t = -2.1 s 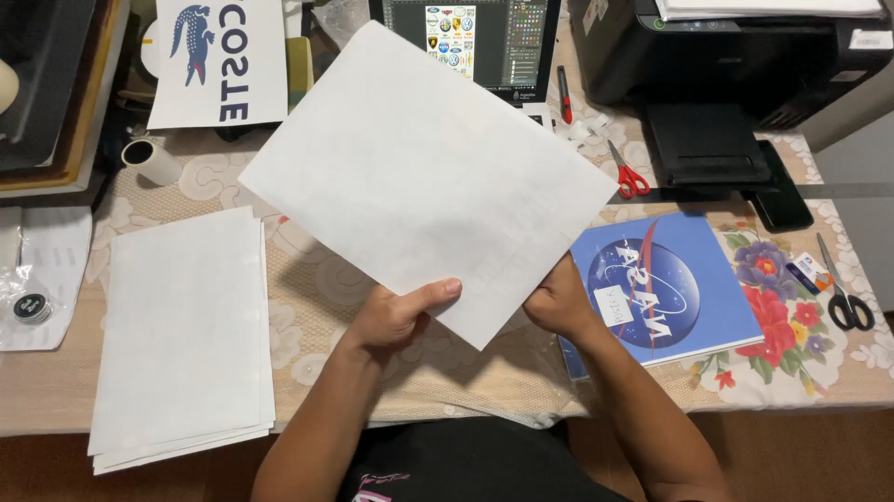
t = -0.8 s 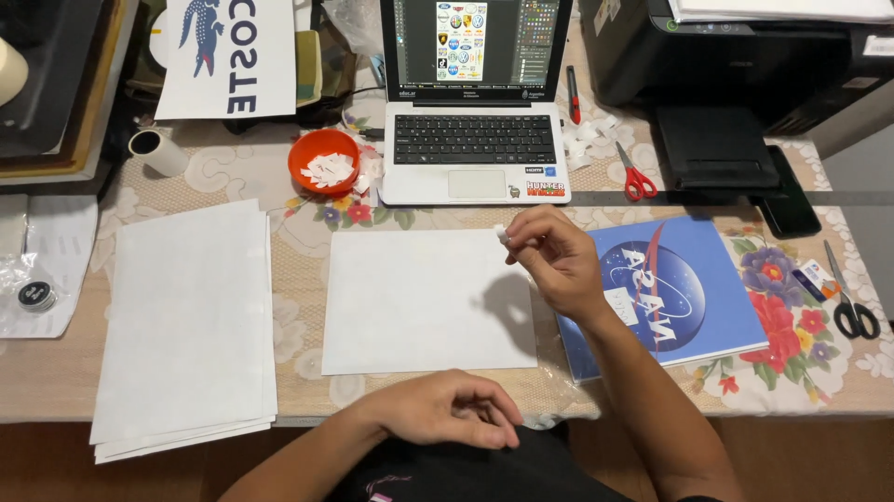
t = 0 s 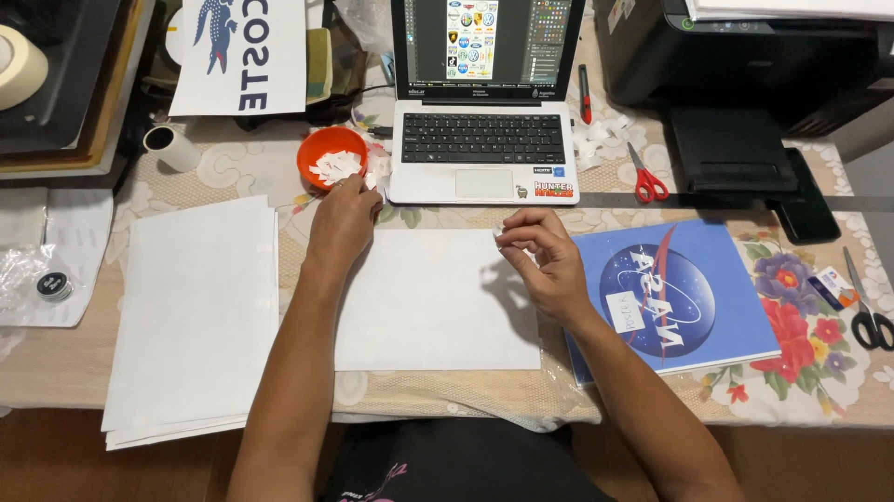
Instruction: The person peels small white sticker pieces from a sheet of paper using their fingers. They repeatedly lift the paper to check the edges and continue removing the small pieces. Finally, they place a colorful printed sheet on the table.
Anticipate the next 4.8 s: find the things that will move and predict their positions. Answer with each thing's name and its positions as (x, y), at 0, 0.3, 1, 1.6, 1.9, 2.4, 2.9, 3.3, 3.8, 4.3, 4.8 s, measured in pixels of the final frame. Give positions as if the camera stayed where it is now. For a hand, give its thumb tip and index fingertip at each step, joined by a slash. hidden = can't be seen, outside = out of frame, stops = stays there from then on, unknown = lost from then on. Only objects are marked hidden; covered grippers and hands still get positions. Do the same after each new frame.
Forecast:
small white sticker piece: (499, 231) (499, 245) (483, 261) (479, 259) (478, 260) (479, 260) (481, 259) (490, 260) (496, 268) (483, 276) (495, 282)
small white backing strip: hidden (372, 179) (482, 241) (479, 244) (481, 243) (482, 243) (484, 244) (485, 249) (489, 259) (492, 261) (504, 269)
left hand: (371, 211)/(377, 202) (374, 204)/(377, 200) (456, 253)/(463, 250) (466, 263)/(473, 262) (468, 264)/(475, 262) (469, 265)/(478, 261) (469, 266)/(476, 263) (473, 269)/(480, 269) (479, 283)/(487, 278) (472, 277)/(478, 280) (469, 278)/(478, 283)
right hand: (503, 245)/(500, 237) (503, 243)/(502, 235) (494, 253)/(527, 226) (488, 258)/(533, 237) (486, 259)/(532, 237) (490, 261)/(538, 239) (486, 262)/(539, 238) (483, 266)/(538, 231) (480, 273)/(536, 227) (478, 275)/(533, 227) (482, 283)/(484, 275)

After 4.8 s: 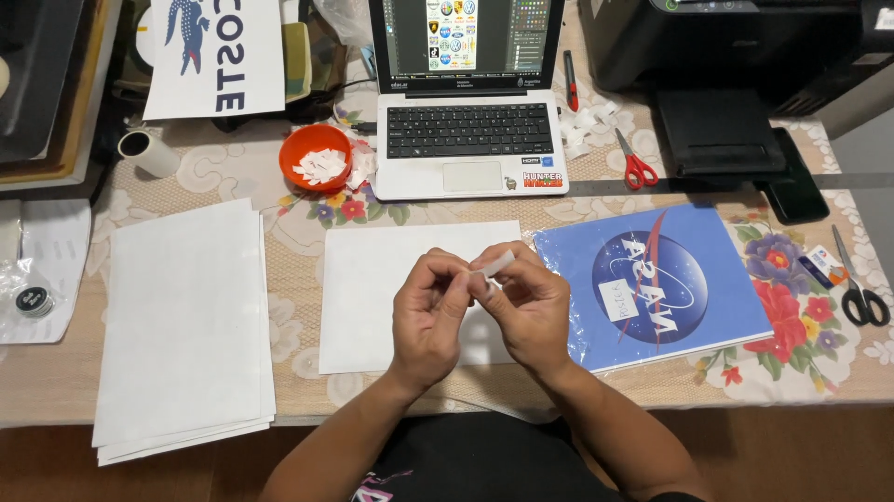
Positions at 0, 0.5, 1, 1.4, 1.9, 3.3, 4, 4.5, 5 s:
small white backing strip: (496, 264) (497, 271) (490, 276) (490, 283) (505, 275) (481, 283) (493, 279) (495, 278) (507, 292)
left hand: (460, 274)/(469, 280) (467, 277)/(474, 281) (468, 279)/(475, 285) (506, 302)/(491, 271) (490, 285)/(488, 285) (470, 274)/(471, 292) (450, 267)/(463, 287) (484, 288)/(487, 296) (487, 298)/(483, 303)
right hand: (474, 279)/(475, 271) (500, 268)/(489, 263) (513, 266)/(498, 266) (513, 264)/(502, 269) (485, 305)/(483, 270) (484, 278)/(488, 288) (517, 262)/(494, 285) (505, 273)/(501, 292) (474, 312)/(485, 291)

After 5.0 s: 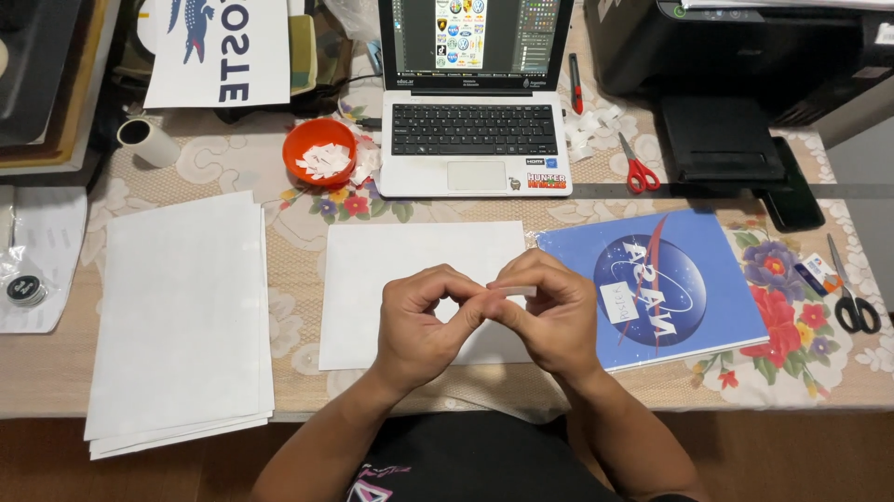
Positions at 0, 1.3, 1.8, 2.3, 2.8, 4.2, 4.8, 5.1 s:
small white backing strip: (515, 291) (495, 293) (493, 290) (491, 298) (495, 303) (311, 157) hidden hidden
left hand: (497, 297)/(492, 302) (473, 289)/(478, 300) (486, 294)/(487, 300) (484, 298)/(486, 309) (477, 300)/(478, 315) (304, 152)/(283, 135) (294, 152)/(296, 147) (341, 234)/(324, 240)
right hand: (482, 311)/(492, 290) (514, 274)/(514, 301) (512, 276)/(509, 300) (494, 307)/(495, 300) (509, 307)/(512, 309) (522, 252)/(524, 256) (521, 256)/(530, 248) (533, 257)/(539, 231)

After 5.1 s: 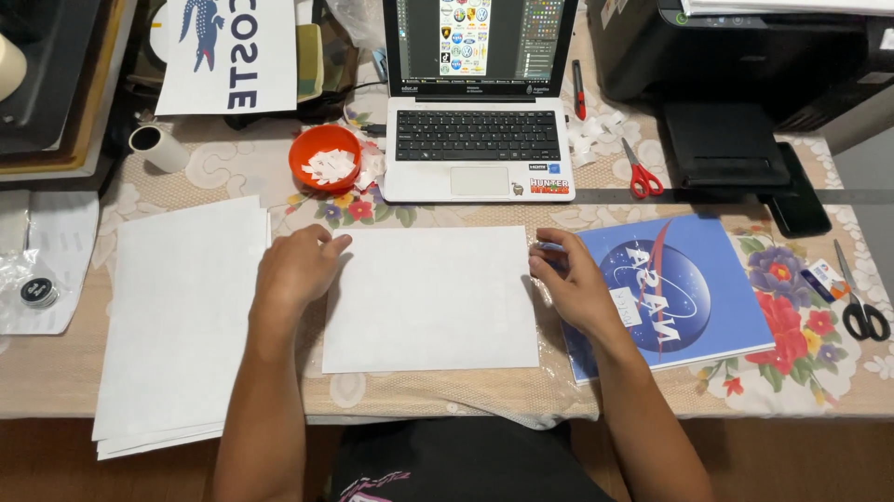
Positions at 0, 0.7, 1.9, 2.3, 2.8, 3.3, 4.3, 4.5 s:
white paper sheet: (432, 298) (444, 273) (415, 191) (423, 192) (433, 197) (433, 189) (403, 170) (407, 172)
left hand: (345, 238)/(328, 244) (289, 244)/(301, 244) (423, 298)/(435, 288) (441, 298)/(457, 290) (440, 299)/(456, 289) (444, 303)/(465, 295) (422, 291)/(436, 291) (424, 290)/(439, 290)
right hand: (535, 261)/(542, 236) (549, 250)/(538, 236) (529, 295)/(563, 327) (532, 294)/(530, 315) (531, 315)/(528, 348) (529, 315)/(518, 342) (529, 291)/(528, 290) (536, 290)/(531, 293)

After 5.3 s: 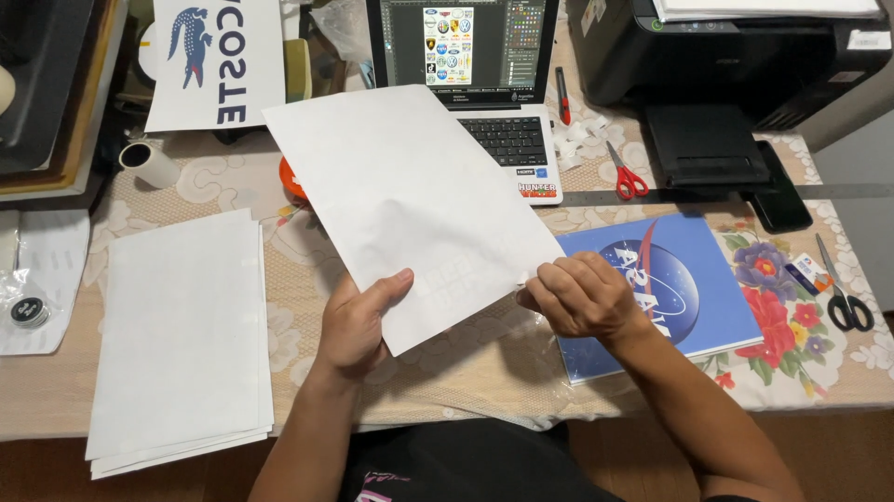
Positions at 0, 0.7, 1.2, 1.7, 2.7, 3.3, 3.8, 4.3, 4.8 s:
white paper sheet: (415, 212) (391, 210) (405, 203) (454, 225) (435, 237) (455, 315) stops
small white sticker piece: (524, 280) (522, 268) (545, 260) (553, 252) (569, 235) (561, 229) (466, 261) (470, 264) (474, 274)
left hand: (395, 271)/(405, 248) (392, 271)/(389, 241) (406, 283)/(400, 243) (435, 294)/(434, 240) (412, 341)/(407, 287) (429, 374)/(409, 376) (464, 273)/(444, 231) (461, 270)/(463, 263) (465, 277)/(462, 273)
right hand: (517, 283)/(537, 284) (518, 277)/(528, 280) (550, 263)/(554, 264) (550, 280)/(552, 233) (565, 243)/(582, 233) (568, 237)/(570, 237) (478, 263)/(467, 248) (482, 265)/(479, 257) (486, 270)/(474, 267)

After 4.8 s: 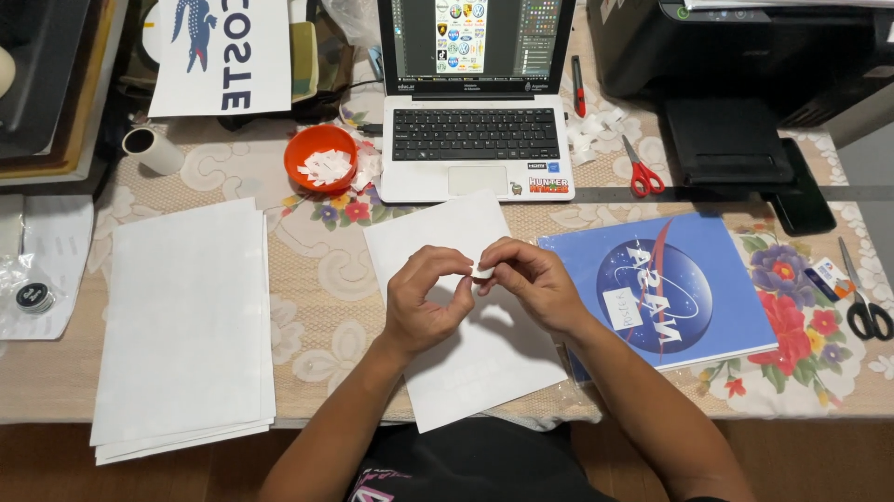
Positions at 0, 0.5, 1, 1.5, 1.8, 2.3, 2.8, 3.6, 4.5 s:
small white sticker piece: (482, 272) (489, 273) (489, 275) (503, 271) (509, 261) (516, 255) (526, 240) (543, 217) (499, 252)
small white backing strip: hidden hidden hidden hidden hidden hidden hidden (538, 158) (498, 243)
left hand: (472, 276)/(470, 271) (477, 285)/(479, 281) (477, 286)/(479, 276) (491, 282)/(501, 276) (497, 271)/(512, 262) (550, 125)/(561, 120) (601, 128)/(602, 124) (528, 155)/(521, 144) (486, 248)/(493, 238)
right hand: (494, 268)/(482, 265) (492, 279)/(494, 260) (500, 270)/(501, 270) (497, 269)/(513, 262) (503, 261)/(521, 256) (500, 258)/(514, 250) (504, 254)/(513, 246) (545, 223)/(556, 205) (501, 257)/(508, 265)

